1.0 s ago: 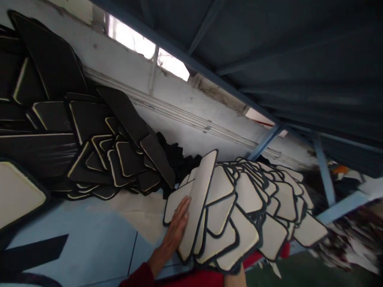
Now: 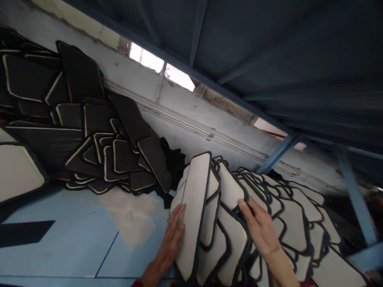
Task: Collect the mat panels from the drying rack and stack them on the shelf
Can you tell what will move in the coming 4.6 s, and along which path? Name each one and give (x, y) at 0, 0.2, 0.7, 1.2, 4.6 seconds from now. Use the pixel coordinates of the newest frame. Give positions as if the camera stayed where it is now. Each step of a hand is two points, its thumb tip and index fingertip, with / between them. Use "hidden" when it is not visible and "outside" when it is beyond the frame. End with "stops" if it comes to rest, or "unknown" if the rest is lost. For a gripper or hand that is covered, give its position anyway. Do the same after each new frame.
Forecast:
left hand: (181, 224)/(183, 207) (172, 217)/(181, 207) (178, 213)/(175, 194) (184, 210)/(183, 188) unknown
right hand: (239, 201)/(233, 198) (247, 206)/(249, 191) (259, 222)/(265, 203) (239, 242)/(244, 224) unknown

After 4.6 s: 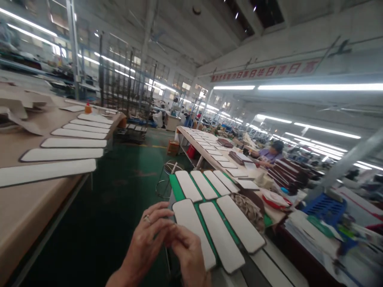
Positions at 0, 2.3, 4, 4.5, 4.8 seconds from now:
white dark-edged mat panel: hidden hidden (124, 126) (125, 122) (127, 116)
left hand: (169, 224)/(173, 228) (145, 111)/(147, 114) (125, 126)/(122, 129) (123, 118)/(121, 121) (126, 111)/(125, 113)

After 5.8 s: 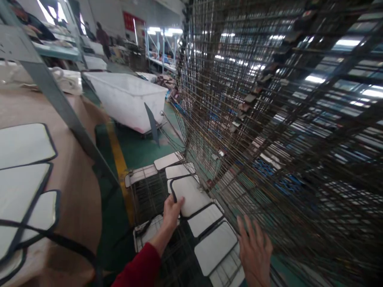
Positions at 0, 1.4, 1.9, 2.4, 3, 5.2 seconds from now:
white dark-edged mat panel: (190, 195) (156, 209) (163, 208) (171, 205) hidden hidden
white dark-edged mat panel: (152, 124) (152, 124) (152, 124) (152, 124) (136, 128) (192, 216)
wire rack tray: (224, 183) hidden hidden (200, 152) (200, 152) (231, 160)
left hand: (185, 195)/(184, 192) (138, 209)/(140, 207) (145, 206)/(147, 204) (156, 207)/(158, 204) (150, 183)/(157, 185) unknown

